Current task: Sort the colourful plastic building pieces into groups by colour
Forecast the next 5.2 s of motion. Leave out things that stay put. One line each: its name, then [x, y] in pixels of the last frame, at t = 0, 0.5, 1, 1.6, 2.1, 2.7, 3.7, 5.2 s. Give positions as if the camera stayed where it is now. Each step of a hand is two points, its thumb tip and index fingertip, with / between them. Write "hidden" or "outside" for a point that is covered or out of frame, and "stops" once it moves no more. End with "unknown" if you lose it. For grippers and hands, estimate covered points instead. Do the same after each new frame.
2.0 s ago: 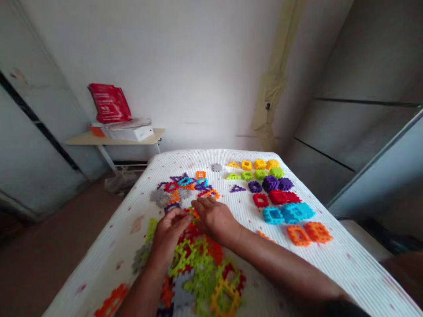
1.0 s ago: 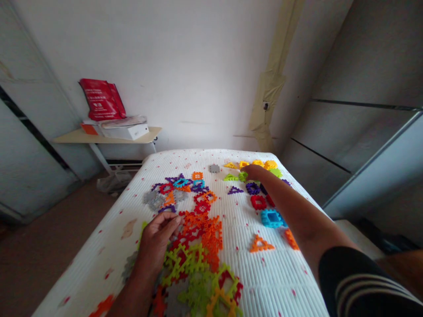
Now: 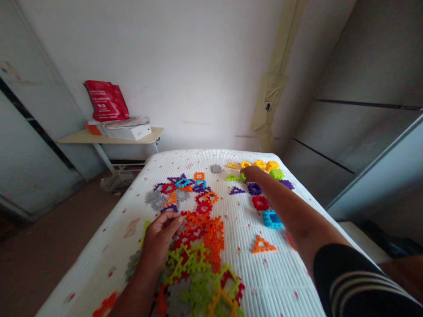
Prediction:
lime green square frame piece: hidden hidden [200, 252] [198, 223] [193, 230] [247, 174] [244, 176] [250, 176]
left hand: [184, 217]/[182, 220] [185, 223]/[184, 227] [193, 251]/[199, 253] [192, 222]/[189, 226] [192, 222]/[190, 229] [187, 219]/[188, 217] [187, 220]/[188, 217] [184, 261]/[183, 245]
right hand: [247, 182]/[241, 174] [245, 181]/[239, 171] [239, 204]/[231, 192] [210, 229]/[200, 207] [193, 230]/[190, 219] [249, 177]/[245, 168] [248, 181]/[241, 172] [235, 262]/[234, 264]

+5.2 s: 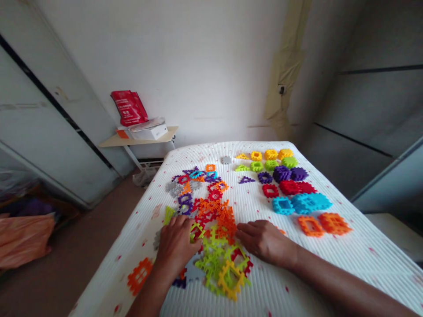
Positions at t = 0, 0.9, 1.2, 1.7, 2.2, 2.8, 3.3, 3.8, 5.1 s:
lime green square frame piece: [196, 232] [218, 207] [222, 209] [222, 212] [256, 162] stops
lime green triangle piece: [169, 214] [169, 214] [169, 214] [169, 214] [169, 214] [169, 214] [169, 214] [169, 214] [179, 207]
left hand: [198, 238]/[197, 225] [219, 202]/[215, 197] [219, 203]/[216, 196] [220, 204]/[212, 192] [218, 202]/[213, 194] [218, 203]/[215, 197] [217, 204]/[216, 200] [164, 212]/[167, 202] [177, 204]/[173, 206]
right hand: [241, 240]/[241, 242] [245, 230]/[238, 228] [242, 223]/[236, 213] [227, 218]/[220, 203] [261, 168]/[253, 158] [260, 170]/[252, 160] [257, 168]/[252, 160] [264, 176]/[257, 164] [246, 218]/[234, 203]

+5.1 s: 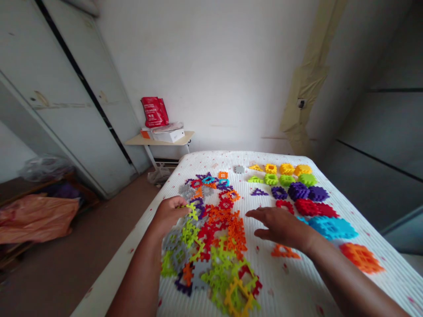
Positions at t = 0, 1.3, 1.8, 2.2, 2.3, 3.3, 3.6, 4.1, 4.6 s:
lime green triangle piece: [192, 210] [252, 177] stops
left hand: [191, 208]/[187, 209] [221, 208]/[213, 190] [218, 208]/[211, 191] [218, 208]/[213, 192] [218, 208]/[213, 192] [217, 209]/[212, 192] [212, 207]/[209, 193] [192, 233]/[197, 226] [195, 233]/[199, 232]
right hand: [258, 233]/[246, 215] [255, 180]/[253, 173] [258, 179]/[256, 174] [258, 180]/[255, 173] [258, 180]/[255, 174] [253, 181]/[254, 176] [254, 180]/[254, 175] [262, 197]/[260, 186] [270, 197]/[268, 185]

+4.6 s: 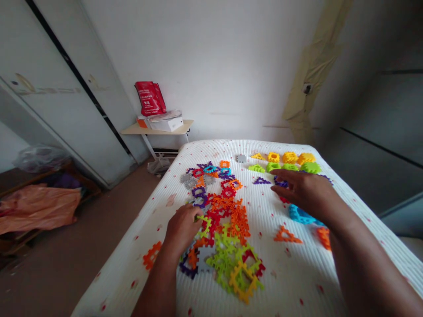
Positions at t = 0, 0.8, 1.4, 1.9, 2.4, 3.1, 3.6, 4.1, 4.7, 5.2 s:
lime green square frame piece: [203, 225] [232, 198] [242, 193] [273, 165] stops
heap of mixed-colour building pieces: [219, 234] [219, 234] [219, 234] [219, 234] [219, 234] [222, 242] [208, 229] [212, 208] [220, 203] [220, 203]
orange four-hole square piece: [152, 256] [152, 256] [152, 256] [152, 256] [152, 256] [152, 256] [159, 248] [188, 232] hidden hidden
left hand: [198, 220]/[202, 220] [227, 195]/[221, 206] [230, 199]/[228, 206] [227, 200]/[226, 207] [226, 199]/[225, 206] [213, 245]/[215, 233] [166, 241]/[161, 223] [181, 235]/[178, 220] [204, 269]/[205, 232] [209, 240]/[208, 218]
right hand: [275, 185]/[273, 173] [241, 207]/[238, 185] [245, 198]/[239, 181] [278, 169]/[271, 159] [271, 168]/[272, 163] [257, 266]/[236, 236] [229, 253]/[218, 233] [231, 216]/[226, 203] [287, 259]/[276, 253] [292, 246]/[284, 237]

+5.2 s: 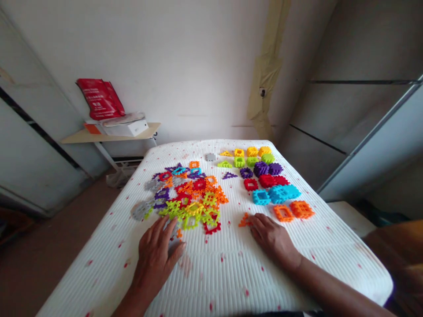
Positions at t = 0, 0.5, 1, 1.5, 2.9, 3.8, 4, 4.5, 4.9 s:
orange triangle piece: [246, 221] [240, 221] [259, 217] [266, 216] [266, 216] hidden hidden hidden hidden
orange triangle piece: hidden hidden hidden hidden [246, 228] [271, 218] [270, 218] [268, 219] [267, 218]
left hand: [180, 242]/[177, 220] [172, 241]/[169, 220] [170, 241]/[167, 222] [183, 231]/[190, 224] [235, 229]/[233, 207] [242, 228]/[233, 206] [241, 228]/[233, 205] [241, 229]/[233, 206] [239, 228]/[237, 210]
right hand: [254, 226]/[249, 221] [250, 223]/[249, 229] [270, 220]/[268, 226] [262, 235]/[254, 231] [256, 234]/[246, 226] [276, 220]/[268, 218] stops

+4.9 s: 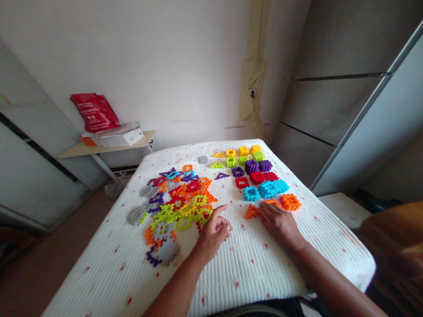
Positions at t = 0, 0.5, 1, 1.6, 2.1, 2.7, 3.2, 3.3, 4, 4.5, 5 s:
orange triangle piece: hidden [206, 183] [207, 181] [217, 208] [235, 216] [252, 211] stops
left hand: [228, 224]/[227, 208] [206, 187]/[206, 184] [208, 187]/[207, 179] [222, 213]/[218, 205] [232, 218]/[235, 210] [232, 223]/[237, 214] [240, 237]/[251, 219] [239, 238]/[252, 221] [242, 238]/[252, 220] [211, 197]/[219, 192] [212, 179]/[209, 173]
right hand: [263, 213]/[259, 214] [261, 218]/[253, 216] [262, 218]/[254, 217] [254, 220]/[248, 216] [247, 223]/[242, 219] [262, 210]/[263, 214] [263, 212]/[262, 215] [262, 211]/[262, 216] [263, 212]/[261, 215] [255, 220]/[249, 219] [216, 238]/[222, 239]

